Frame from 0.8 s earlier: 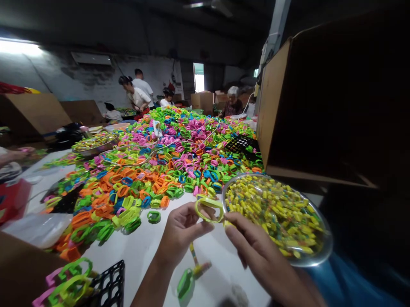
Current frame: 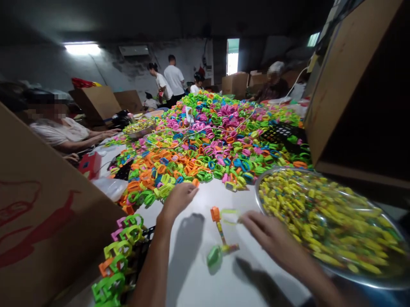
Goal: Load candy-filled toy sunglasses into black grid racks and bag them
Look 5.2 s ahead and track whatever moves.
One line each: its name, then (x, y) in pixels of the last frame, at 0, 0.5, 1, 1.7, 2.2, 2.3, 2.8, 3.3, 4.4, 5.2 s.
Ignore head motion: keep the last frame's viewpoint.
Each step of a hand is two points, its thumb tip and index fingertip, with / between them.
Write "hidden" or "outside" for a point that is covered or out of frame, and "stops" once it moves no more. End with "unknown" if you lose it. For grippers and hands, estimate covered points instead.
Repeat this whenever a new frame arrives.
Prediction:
yellow-green toy watch: (230, 216) (217, 229) stops
green toy watch: (189, 194) (190, 195) (234, 192) (255, 199) (249, 203) (234, 216) (200, 268) stops
green toy watch: hidden hidden hidden hidden hidden hidden (171, 194) (189, 194) (244, 191) (248, 197)
candy tube with yellow cap: (242, 219) (226, 240) stops
candy tube with yellow cap: hidden hidden (318, 221) (273, 215) (263, 214) (246, 219) (209, 251) stops
left hand: (198, 190)/(198, 197) (190, 196)/(188, 201) (232, 198)/(229, 196) (252, 214)/(265, 212) (232, 193)/(232, 199) (198, 184)/(198, 190) (168, 195)/(170, 195) (193, 197)/(187, 201) (256, 204)/(247, 197) (261, 211)/(255, 207)
right hand: (239, 217)/(243, 234) (290, 221)/(281, 219) (297, 216)/(300, 220) (270, 218)/(262, 221) (261, 215)/(259, 221) (242, 219)/(243, 231) (274, 217)/(270, 218) (295, 229)/(294, 233) (281, 215)/(273, 217) (275, 215)/(258, 222)

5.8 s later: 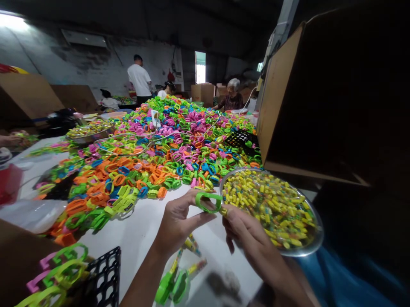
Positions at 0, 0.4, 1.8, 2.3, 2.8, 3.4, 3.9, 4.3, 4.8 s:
green toy watch: (209, 203) (210, 204) (178, 232) (161, 260) stops
yellow-green toy watch: hidden hidden hidden (142, 204) (148, 210) (188, 198) (225, 219) (226, 222) (229, 226)
candy tube with yellow cap: (224, 211) (224, 211) (191, 233) (177, 253) stops
candy tube with yellow cap: hidden hidden hidden hidden hidden (262, 197) (239, 220) (245, 219) (249, 222)
left hand: (216, 215)/(213, 211) (219, 218)/(215, 213) (125, 207)/(128, 204) (138, 205)/(140, 204) (150, 209)/(147, 208) (180, 204)/(181, 199) (220, 228)/(221, 217) (230, 238)/(231, 236) (232, 239)/(227, 253)
right hand: (227, 210)/(216, 227) (227, 210)/(219, 226) (189, 237)/(193, 247) (227, 215)/(225, 213) (232, 221)/(241, 226) (251, 197)/(251, 201) (233, 219)/(238, 232) (230, 223)/(239, 235) (233, 225)/(240, 237)

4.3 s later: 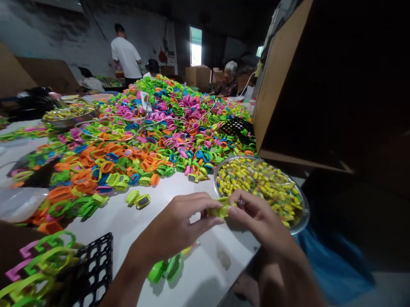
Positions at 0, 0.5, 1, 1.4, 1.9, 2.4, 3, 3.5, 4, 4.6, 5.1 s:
yellow-green toy watch: (220, 207) (223, 210) (219, 207) (219, 207) (210, 193) (208, 189) (208, 191) (175, 219) (156, 229) stops
yellow-green toy watch: (143, 201) (143, 201) (143, 201) (143, 201) (143, 201) (143, 201) (143, 201) (143, 201) (155, 206) (150, 218) outside
candy tube with yellow cap: (239, 204) (242, 207) (234, 208) (232, 201) (235, 204) (226, 197) (221, 193) (190, 218) (172, 231) (172, 231) hidden
left hand: (224, 222)/(225, 220) (226, 222)/(221, 236) (222, 217)/(217, 231) (223, 221)/(218, 229) (214, 202)/(212, 208) (212, 202)/(215, 205) (211, 204)/(215, 209) (144, 190)/(144, 194) (158, 198)/(153, 201) (147, 215)/(153, 216) outside
right hand: (226, 207)/(233, 218) (228, 209)/(234, 221) (222, 208)/(228, 221) (219, 209)/(227, 205) (242, 198)/(239, 204) (227, 200)/(220, 201) (220, 197)/(215, 201) (179, 218)/(179, 225) (248, 202)/(248, 205) (255, 206)/(255, 206) outside

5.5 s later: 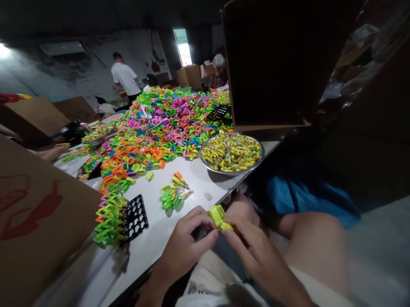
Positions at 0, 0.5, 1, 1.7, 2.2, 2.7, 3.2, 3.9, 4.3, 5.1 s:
yellow-green toy watch: (217, 216) (212, 246) (221, 263) (222, 251) (167, 194) (161, 193) stops
yellow-green toy watch: (150, 176) (150, 176) (150, 176) (150, 176) (150, 176) (150, 176) (187, 177) (192, 185) (190, 178) (187, 168)
candy tube with yellow cap: (227, 227) (234, 247) (233, 252) (226, 254) (188, 231) (154, 210) stops
candy tube with yellow cap: hidden hidden hidden hidden hidden hidden (199, 174) (200, 184) (198, 177) (194, 166)
left hand: (217, 230)/(218, 235) (209, 237)/(212, 245) (214, 260)/(221, 258) (214, 252)/(219, 256) (168, 198)/(167, 203) (151, 170)/(150, 174) (186, 177)/(187, 178) (188, 188)/(195, 185) (177, 188)/(181, 187) (186, 168)/(185, 170)
right hand: (226, 230)/(220, 234) (233, 263)/(220, 255) (235, 266)/(218, 262) (226, 258)/(215, 256) (231, 169)/(230, 173) unknown

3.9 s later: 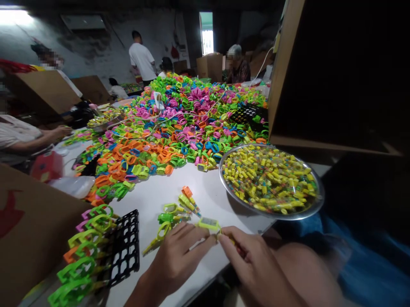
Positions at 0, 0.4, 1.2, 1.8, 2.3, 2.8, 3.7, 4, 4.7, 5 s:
yellow-green toy watch: (209, 226) (204, 206) (199, 182) (194, 192) stops
orange toy watch: hidden hidden hidden hidden (220, 200) (225, 236) (236, 252) (186, 207) (180, 200) (177, 198)
yellow-green toy watch: hidden hidden hidden hidden hidden hidden hidden hidden (214, 160) (208, 167)
candy tube with yellow cap: (228, 240) (219, 213) (209, 183) (204, 186) stops
candy tube with yellow cap: hidden hidden hidden hidden (262, 226) (253, 263) hidden hidden hidden hidden
left hand: (206, 242)/(218, 240) (187, 232)/(193, 227) (198, 183)/(197, 185) (212, 162)/(207, 163) (221, 216)/(217, 217) (229, 251)/(227, 248) (238, 274)/(243, 270) (189, 219)/(195, 217) (213, 165)/(213, 165) (211, 170)/(204, 173)
right hand: (218, 237)/(217, 250) (253, 214)/(245, 207) (275, 201)/(273, 205) (277, 210)/(273, 202) (252, 230)/(240, 226) (248, 272)/(233, 261) unknown

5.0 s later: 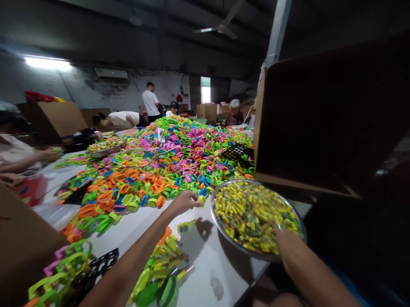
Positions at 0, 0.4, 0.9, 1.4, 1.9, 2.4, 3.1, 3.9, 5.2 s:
yellow-green toy watch: (201, 200) (221, 242) outside outside outside (176, 257) (174, 249) (174, 249) hidden
pink toy watch: (180, 202) (180, 202) (180, 202) (180, 202) (180, 202) (180, 202) (180, 204) (213, 276) (168, 248)
candy tube with yellow cap: (278, 229) (287, 287) outside outside outside (192, 266) hidden hidden hidden
candy tube with yellow cap: hidden hidden hidden hidden hidden hidden hidden outside (152, 281)
left hand: (203, 204)/(197, 206) (226, 252)/(222, 267) outside outside outside (180, 271)/(189, 264) (187, 207)/(179, 213) (217, 295)/(213, 280) (169, 270)/(173, 263)
right hand: (277, 244)/(261, 234) (286, 289)/(278, 283) outside outside outside (256, 237)/(253, 236) (258, 243)/(250, 240) outside (246, 251)/(236, 237)

